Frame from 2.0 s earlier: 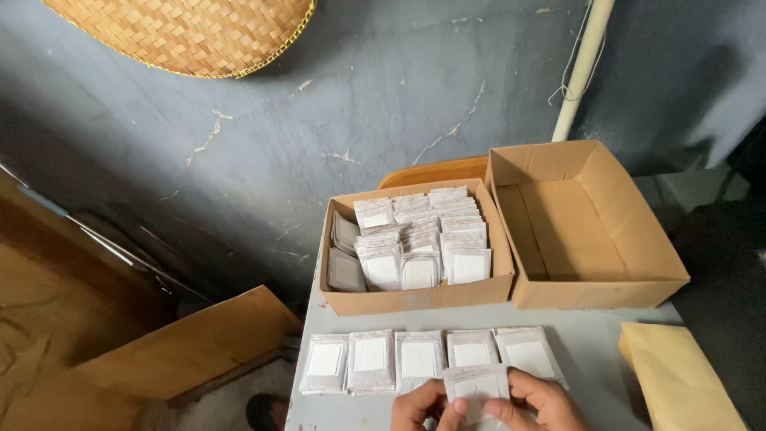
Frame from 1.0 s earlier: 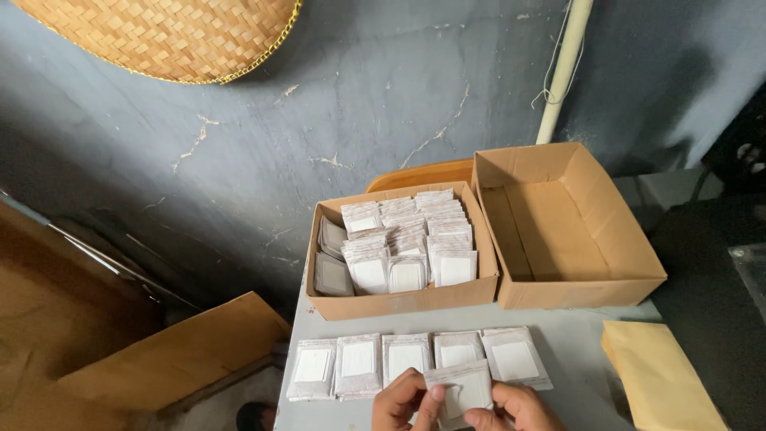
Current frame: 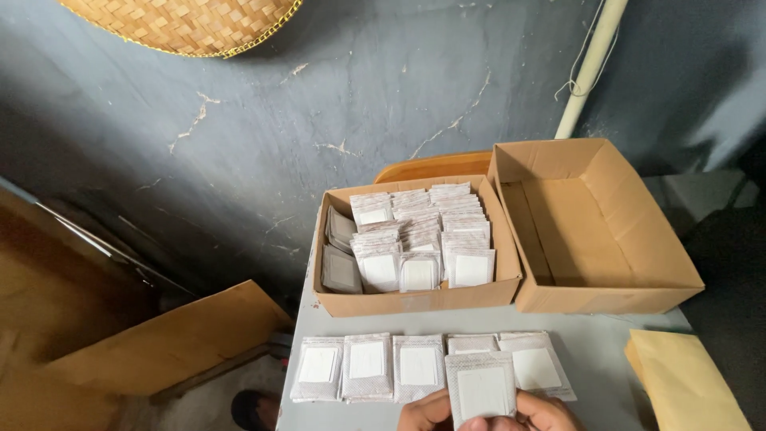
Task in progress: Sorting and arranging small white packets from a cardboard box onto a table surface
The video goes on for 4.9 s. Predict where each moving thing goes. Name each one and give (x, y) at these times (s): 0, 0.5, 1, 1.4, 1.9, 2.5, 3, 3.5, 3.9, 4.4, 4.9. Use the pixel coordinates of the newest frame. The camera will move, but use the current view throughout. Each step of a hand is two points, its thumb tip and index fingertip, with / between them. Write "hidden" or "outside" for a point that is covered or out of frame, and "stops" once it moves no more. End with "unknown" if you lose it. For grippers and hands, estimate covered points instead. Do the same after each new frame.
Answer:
small white packet: (481, 389) (479, 391) (483, 403) (483, 410) (484, 419) (482, 422) (481, 425) (480, 422) (505, 360) (472, 364) (473, 369)
left hand: (485, 419)/(495, 404) (476, 418)/(480, 414) (483, 428)/outside (480, 425)/outside (482, 417)/(492, 423) (469, 406)/(461, 418) (462, 402)/(456, 414) (443, 391)/(443, 404) outside outside outside
right hand: (486, 417)/(474, 409) (495, 423)/(481, 408) (499, 418)/(487, 425) (496, 424)/(479, 418) (493, 428)/(478, 415) (495, 423)/(480, 400) (495, 430)/(483, 411) (501, 423)/(496, 396) (520, 366)/(519, 333) (490, 365)/(486, 332) (509, 349)/(486, 331)

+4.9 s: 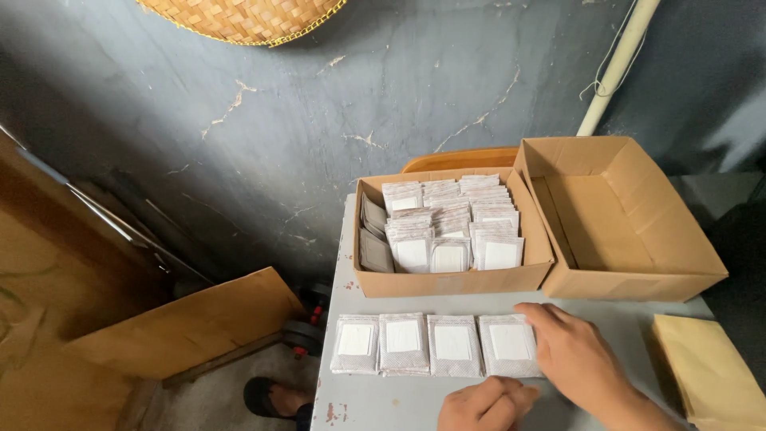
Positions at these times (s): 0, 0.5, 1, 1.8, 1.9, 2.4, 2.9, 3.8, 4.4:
small white packet: (503, 254) (496, 252) (495, 252) (501, 230) (500, 233) (503, 296) (528, 368) (509, 374) (526, 371)
left hand: (509, 397)/(538, 393) (479, 404)/(516, 372) (496, 391)/(524, 377) (491, 379)/(515, 373) (492, 379)/(515, 372) (505, 372)/(490, 344) (515, 380)/(511, 382) (530, 387)/(533, 386) (525, 387)/(504, 406)
right hand: (541, 327)/(519, 310) (513, 237)/(497, 230) (510, 252)/(505, 244) (513, 210)/(507, 214) (513, 213)/(506, 216) (522, 272)/(516, 277) (538, 357)/(536, 345) (524, 394)/(516, 395) (538, 392)/(518, 385)

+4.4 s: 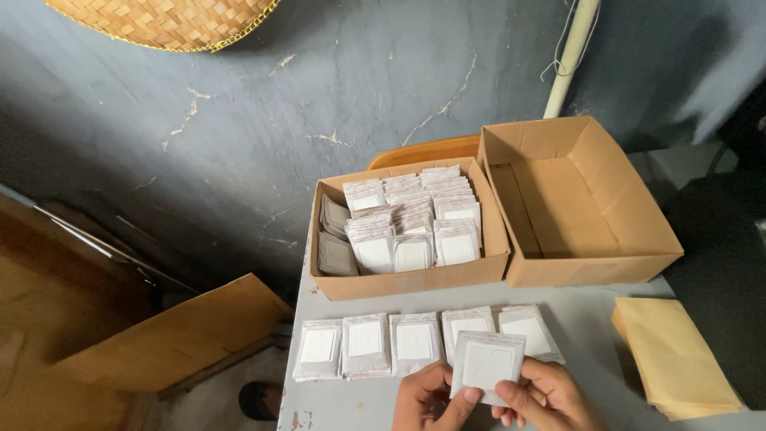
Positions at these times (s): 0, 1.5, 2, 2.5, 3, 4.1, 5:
small white packet: (487, 366) (491, 377) (468, 375) (468, 368) (495, 389) (489, 392) (523, 333)
left hand: (480, 386)/(462, 405) (494, 395)/(473, 408) (478, 390)/(471, 380) (486, 393)/(470, 367) (508, 425)/(504, 399) (482, 409)/(453, 427) (485, 392)/(473, 417)
right hand: (501, 386)/(483, 380) (515, 357)/(513, 377) (488, 389)/(482, 375) (489, 388)/(497, 369) (512, 373)/(529, 398) (502, 384)/(485, 372) (534, 331)/(541, 300)

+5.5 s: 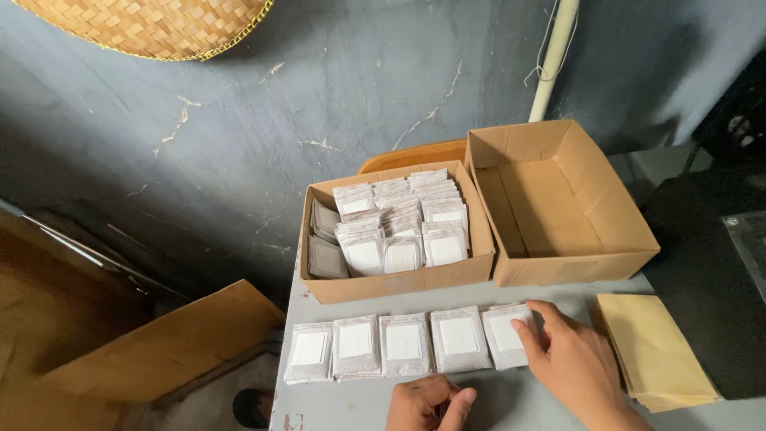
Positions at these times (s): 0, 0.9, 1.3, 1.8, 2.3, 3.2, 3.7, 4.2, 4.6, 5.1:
small white packet: (364, 256) (364, 256) (364, 256) (364, 256) (364, 256) (364, 256) (360, 258) (366, 256) (360, 244) (430, 337)
left hand: (473, 389)/(463, 412) (478, 395)/(466, 415) (477, 396)/(466, 413) (477, 395)/(467, 415) (478, 394)/(467, 413) (445, 382)/(443, 349) (450, 381)/(452, 352) (453, 381)/(452, 379) (411, 373)/(413, 352) (406, 349)/(409, 354)
right hand: (519, 328)/(529, 306) (518, 391)/(485, 303) (517, 376)/(482, 306) (518, 364)/(478, 306) (512, 389)/(479, 306) (371, 245)/(366, 238) (382, 236)/(370, 246) (369, 246)/(372, 250) (373, 220)/(372, 220) (439, 325)/(434, 301)

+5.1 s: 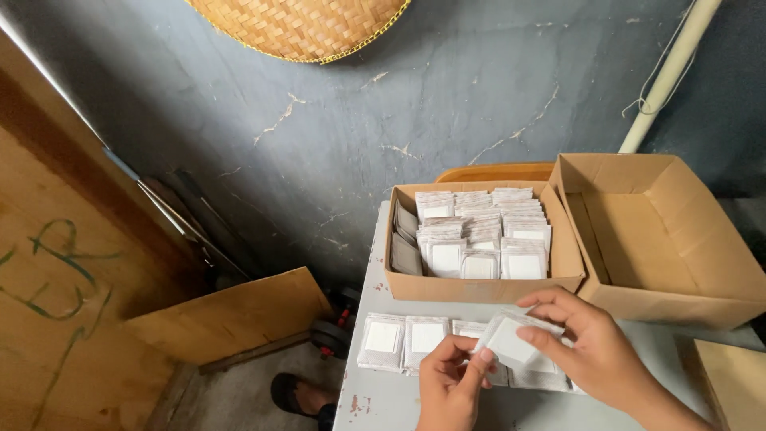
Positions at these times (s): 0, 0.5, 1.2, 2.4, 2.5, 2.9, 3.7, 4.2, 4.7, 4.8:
small white packet: (512, 342) (538, 365) (534, 368) (537, 393) (536, 394) (522, 404) (535, 398) (541, 396) (540, 397) (534, 394)
left hand: (488, 349)/(489, 355) (523, 374)/(515, 371) (516, 377)/(508, 379) (518, 372)/(512, 381) (513, 366)/(509, 380) (524, 380)/(520, 378) (504, 366)/(501, 374) (550, 403)/(552, 389) (546, 397)/(543, 395) (539, 390)/(536, 383)
right hand: (523, 332)/(519, 308) (545, 379)/(549, 346) (536, 398)/(529, 357) (555, 382)/(532, 386) (554, 385)/(534, 397) (536, 397)/(563, 421) (554, 385)/(584, 411) (556, 384)/(560, 400) (563, 372)/(567, 392) (559, 376)/(558, 389)

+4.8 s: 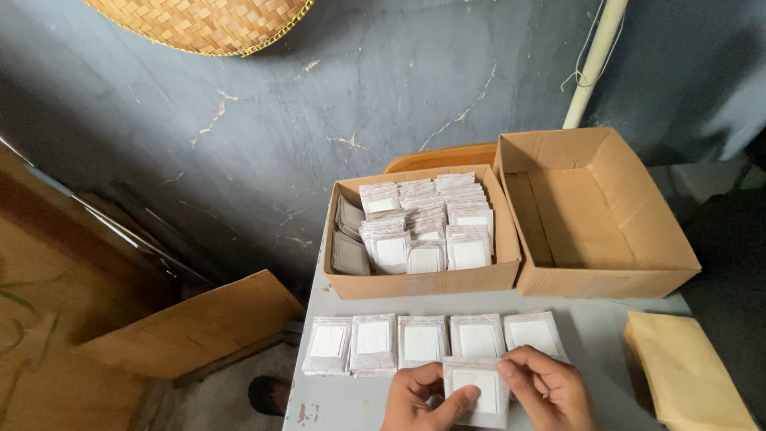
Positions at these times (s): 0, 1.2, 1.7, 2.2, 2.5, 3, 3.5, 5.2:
small white packet: (475, 390) (478, 368) (476, 385) (386, 419) (332, 430) (317, 410) (320, 408) (340, 402)
small white packet: (390, 251) (390, 251) (390, 251) (390, 251) (390, 251) (390, 251) (390, 251) (410, 241)
left hand: (477, 388)/(477, 380) (474, 387)/(474, 402) (475, 402)/(464, 416) (360, 429)/outside outside (339, 424)/(322, 409) (343, 421)/(319, 407) (386, 232)/(385, 233)
right hand: (499, 370)/(499, 382) (489, 385)/(478, 382) (474, 397)/(476, 403) (481, 427)/outside (463, 428)/outside (466, 420)/outside (465, 418)/outside (477, 378)/(480, 380)

